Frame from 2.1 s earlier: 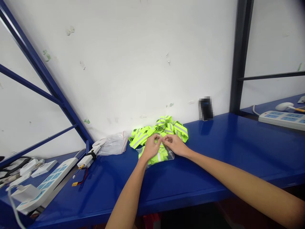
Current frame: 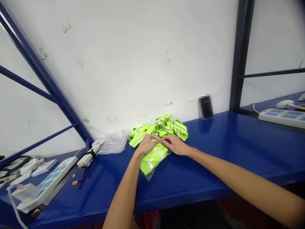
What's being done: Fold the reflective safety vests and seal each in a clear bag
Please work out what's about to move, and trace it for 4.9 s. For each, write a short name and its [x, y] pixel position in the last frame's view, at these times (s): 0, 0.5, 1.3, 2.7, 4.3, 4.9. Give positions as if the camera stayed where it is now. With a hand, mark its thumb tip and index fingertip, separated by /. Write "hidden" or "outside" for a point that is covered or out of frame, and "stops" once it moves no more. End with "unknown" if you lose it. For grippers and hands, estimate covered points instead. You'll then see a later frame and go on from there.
clear bag with neon vest inside: [153, 159] [154, 151] [156, 153] [162, 164] [213, 156] [228, 128]
left hand: [161, 139]/[162, 142] [153, 132]/[154, 132] [156, 133]/[156, 134] [162, 139]/[161, 143] [148, 135]/[146, 143] [144, 140]/[148, 140]
right hand: [162, 141]/[163, 145] [170, 133]/[166, 131] [166, 136]/[166, 135] [163, 140]/[164, 143] [203, 122]/[208, 129] [184, 123]/[182, 114]

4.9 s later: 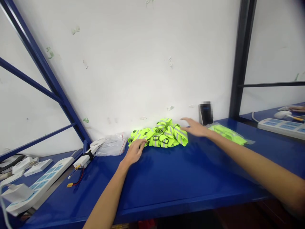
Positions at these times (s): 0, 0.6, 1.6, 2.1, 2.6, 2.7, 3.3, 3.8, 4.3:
neon reflective strap vest: [174, 131] [169, 114] [172, 145] [155, 136] [164, 135] [159, 138] [166, 120] [176, 130] [184, 134]
left hand: [145, 144]/[148, 144] [168, 147]/[170, 143] [175, 172]/[180, 152] [123, 125]/[117, 121] [140, 127]/[136, 123] [137, 125]/[134, 123] [130, 131]/[127, 129] [124, 138]/[127, 136] [178, 135]/[169, 119]
right hand: [185, 128]/[183, 119] [186, 110]/[182, 106] [181, 138]/[171, 131] [186, 158]/[184, 159] [187, 128]/[179, 129] [186, 119]/[179, 117] [186, 112]/[184, 110] [205, 113]/[197, 105] [172, 110]/[174, 110]

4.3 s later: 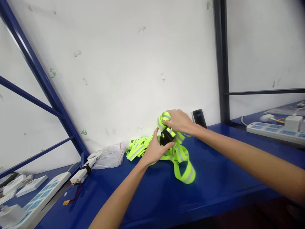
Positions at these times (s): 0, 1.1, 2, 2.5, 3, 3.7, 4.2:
neon reflective strap vest: [174, 143] [151, 140] [159, 151] [162, 148] [156, 144] [143, 164] [150, 154]
left hand: [171, 144]/[163, 129] [112, 127]/[103, 127] [153, 130]/[144, 117] [170, 145]/[164, 135] [162, 149]/[164, 140] [135, 147]/[149, 151] [138, 139]/[143, 136]
right hand: [165, 121]/[166, 121] [186, 145]/[179, 141] [159, 129]/[156, 119] [163, 125]/[161, 122] [148, 109]/[151, 103] [160, 130]/[154, 125] [162, 167]/[147, 157]

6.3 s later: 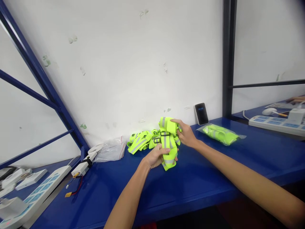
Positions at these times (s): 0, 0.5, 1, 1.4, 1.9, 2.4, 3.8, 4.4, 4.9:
neon reflective strap vest: [169, 141] [176, 152] [163, 159] [157, 161] [168, 146] [168, 134] [167, 146] [162, 164] [165, 155]
left hand: [170, 150]/[176, 151] [192, 183]/[188, 169] [169, 148]/[166, 155] [154, 142]/[146, 148] [160, 153]/[164, 147] [160, 140]/[165, 144] [160, 149]/[159, 149] [160, 161]/[165, 153] [164, 148]/[164, 147]
right hand: [178, 131]/[170, 121] [171, 136]/[166, 128] [163, 154]/[160, 149] [165, 166]/[163, 165] [171, 140]/[168, 143] unknown

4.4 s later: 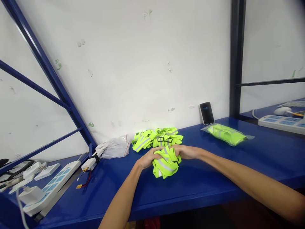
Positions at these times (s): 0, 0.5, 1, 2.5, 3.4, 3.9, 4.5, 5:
neon reflective strap vest: [166, 162] [169, 153] [172, 155] [171, 143] [174, 138] [173, 145] [172, 142] [170, 147]
clear plastic zip bag: [116, 148] [116, 148] [116, 148] [123, 144] [157, 141] [157, 145] [154, 142] [155, 147]
left hand: [163, 158]/[169, 151] [168, 147]/[168, 145] [169, 148]/[169, 148] [131, 131]/[129, 127] [170, 150]/[165, 135] [168, 155]/[165, 137] [173, 153]/[167, 136] [175, 158]/[167, 137]
right hand: [173, 155]/[169, 160] [169, 137]/[171, 147] [167, 144]/[161, 138] [172, 134]/[169, 134] [176, 130]/[173, 124] [170, 139]/[170, 138] [173, 135]/[176, 136] [171, 141]/[170, 143]

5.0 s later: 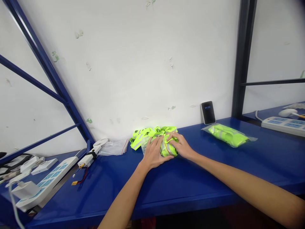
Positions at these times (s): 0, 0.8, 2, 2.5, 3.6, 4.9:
neon reflective strap vest: [168, 146] [167, 148] [168, 150] [169, 151] [172, 159] [158, 149]
clear plastic zip bag: [152, 146] [152, 149] [154, 149] [153, 150] [156, 151] [159, 148]
left hand: [173, 158]/[166, 137] [172, 160]/[165, 140] [173, 164]/[166, 145] [176, 164]/[169, 141] [179, 174]/[176, 148] [162, 152]/[160, 138]
right hand: [170, 141]/[168, 143] [165, 145]/[167, 139] [167, 147]/[169, 144] [166, 146]/[163, 136] [176, 163]/[171, 159] [168, 148]/[170, 149]

